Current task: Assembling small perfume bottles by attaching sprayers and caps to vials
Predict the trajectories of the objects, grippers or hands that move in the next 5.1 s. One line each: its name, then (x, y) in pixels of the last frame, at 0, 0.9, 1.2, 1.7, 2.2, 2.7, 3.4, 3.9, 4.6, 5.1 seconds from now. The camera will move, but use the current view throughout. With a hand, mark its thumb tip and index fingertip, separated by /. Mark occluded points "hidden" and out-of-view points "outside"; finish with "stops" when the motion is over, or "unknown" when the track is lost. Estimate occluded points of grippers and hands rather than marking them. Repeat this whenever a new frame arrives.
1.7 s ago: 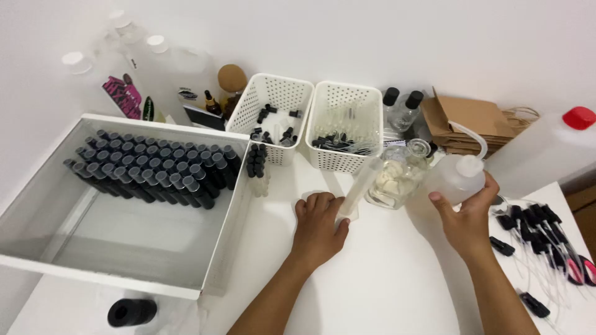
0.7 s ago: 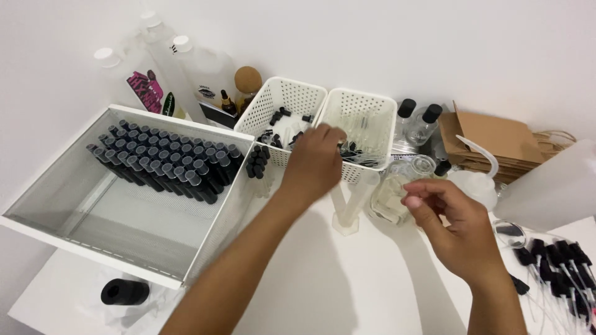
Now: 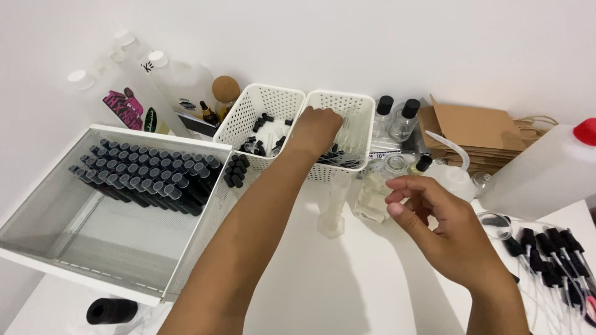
plastic graduated cylinder: (336, 200) (336, 200) (334, 204) (381, 212) (398, 210) (407, 206) (408, 210) (412, 210) stops
small clear glass vial: hidden (271, 153) (280, 181) (307, 185) (321, 197) (321, 202) (320, 203) (322, 204) (324, 204) (329, 205)
left hand: (313, 135)/(328, 137) (271, 148)/(275, 146) (279, 171)/(282, 170) (304, 185)/(313, 185) (317, 201)/(326, 197) (318, 207)/(326, 200) (317, 209)/(327, 199) (317, 209)/(329, 201) (318, 207)/(331, 199) (319, 207)/(334, 200)
right hand: (395, 208)/(388, 188) (348, 212)/(360, 172) (319, 207)/(329, 188) (364, 211)/(358, 173) (377, 214)/(379, 185) (377, 207)/(370, 183) (374, 210)/(363, 185) stops

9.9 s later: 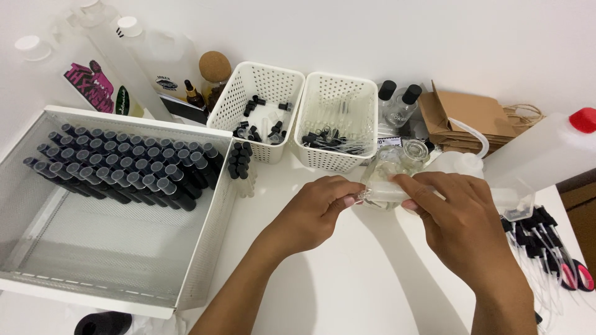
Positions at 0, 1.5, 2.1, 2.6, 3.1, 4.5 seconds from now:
plastic graduated cylinder: (444, 195) (447, 196) (445, 196) (397, 218) (407, 229) (407, 229)
small clear glass vial: (361, 195) (360, 198) (358, 197) (322, 178) (319, 180) (426, 216)
left hand: (350, 198)/(364, 193) (351, 199)/(364, 193) (348, 198)/(363, 193) (324, 175)/(331, 161) (321, 179)/(327, 163) (406, 199)/(408, 177)
right hand: (412, 199)/(397, 178) (412, 203)/(396, 179) (407, 204)/(397, 179) (397, 226)/(400, 203) (444, 242)/(443, 207) (419, 232)/(423, 221)

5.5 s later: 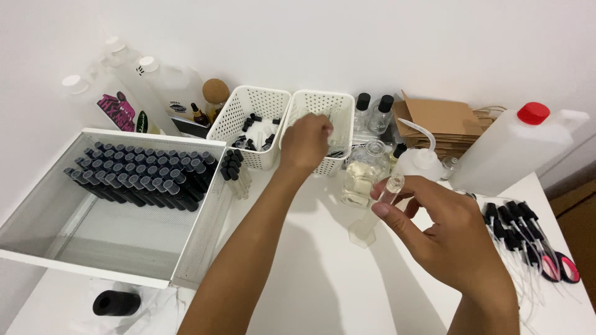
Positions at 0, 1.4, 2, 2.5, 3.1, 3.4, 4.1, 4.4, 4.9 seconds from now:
small clear glass vial: (388, 194) (328, 209) (321, 206) (319, 201) (319, 199) (318, 197) (322, 193) (320, 197) (312, 184)
black sprayer with dip tube: hidden (264, 116) (258, 125) (269, 150) (308, 172) (307, 171) (317, 170) (308, 171) (300, 161)
left hand: (321, 131)/(331, 133) (290, 157)/(279, 125) (297, 164)/(299, 153) (305, 173)/(328, 175) (305, 178)/(313, 147) (310, 175)/(305, 164) (301, 164)/(293, 148) (317, 181)/(306, 172) (299, 161)/(307, 160)
right hand: (379, 208)/(385, 202) (323, 219)/(327, 218) (317, 219)/(318, 207) (318, 214)/(320, 211) (317, 208)/(324, 212) (314, 208)/(318, 198) (319, 201)/(316, 186) (315, 205)/(313, 190) (312, 207)/(328, 199)

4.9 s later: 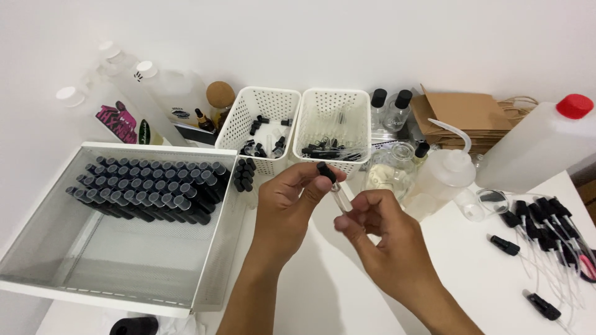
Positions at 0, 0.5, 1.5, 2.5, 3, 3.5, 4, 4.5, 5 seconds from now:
small clear glass vial: (342, 198) (338, 210) (357, 209) (351, 209) (349, 210) (357, 223) (358, 255) (312, 239) (282, 229)
black sprayer with dip tube: (327, 173) (328, 180) (349, 157) (338, 163) (337, 165) (343, 180) (344, 228) hidden hidden
small black cap: hidden hidden hidden hidden hidden (337, 147) (349, 236) (333, 271) (279, 224)
left hand: (329, 177)/(336, 173) (324, 184)/(339, 184) (259, 128)/(265, 128) (250, 145)/(252, 137) (255, 128)/(256, 132) (332, 141)/(334, 136) (354, 240)/(354, 221) (329, 293)/(332, 273) (276, 241)/(280, 213)
right hand: (340, 222)/(356, 212) (347, 220)/(337, 232) (368, 212)/(346, 198) (361, 210)/(340, 203) (360, 211)/(337, 205) (363, 224)/(350, 219) (376, 228)/(331, 258) (347, 263)/(345, 283) (297, 243)/(286, 232)

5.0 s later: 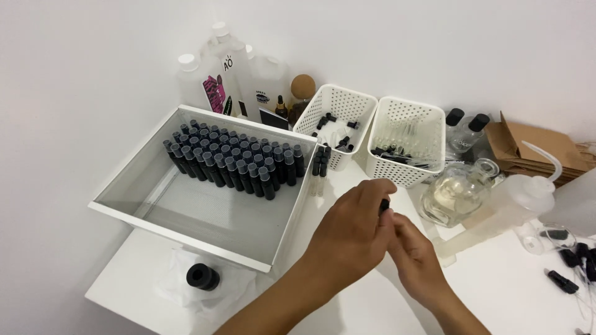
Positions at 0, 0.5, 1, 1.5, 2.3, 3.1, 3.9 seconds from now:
small clear glass vial: (361, 216) (333, 208) (319, 201) (316, 194) stops
small black cap: (384, 205) (342, 194) (322, 186) (317, 181) stops
left hand: (384, 217)/(391, 194) (475, 224)/(464, 211) (437, 183)/(436, 175) (436, 185)/(434, 178) (436, 187)/(435, 180) (404, 168)/(401, 164) (405, 175)/(402, 168)
right hand: (386, 229)/(371, 218) (332, 209)/(334, 194) (320, 208)/(322, 200) (315, 202)/(316, 199) (313, 200)/(315, 203) (388, 259)/(392, 256) (443, 297)/(445, 288)

